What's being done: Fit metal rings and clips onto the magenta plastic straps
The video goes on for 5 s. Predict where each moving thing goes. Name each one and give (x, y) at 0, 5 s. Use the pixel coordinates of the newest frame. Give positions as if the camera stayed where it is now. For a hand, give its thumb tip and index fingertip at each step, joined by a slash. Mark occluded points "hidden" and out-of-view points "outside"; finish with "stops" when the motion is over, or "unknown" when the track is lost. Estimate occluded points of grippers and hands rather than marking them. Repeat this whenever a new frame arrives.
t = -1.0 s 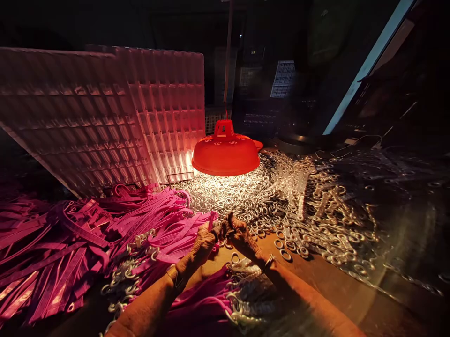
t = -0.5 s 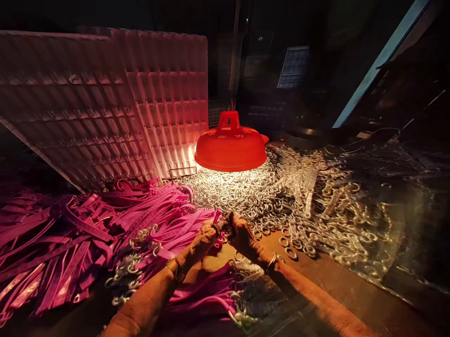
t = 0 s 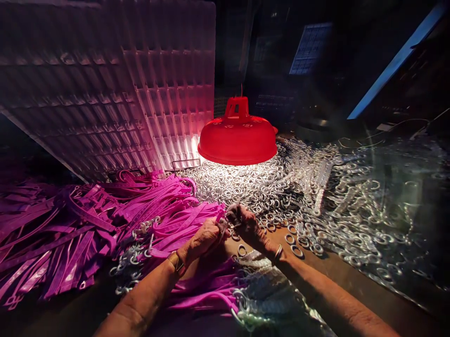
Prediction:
right hand: (231, 213)/(232, 218) (226, 176)/(224, 175)

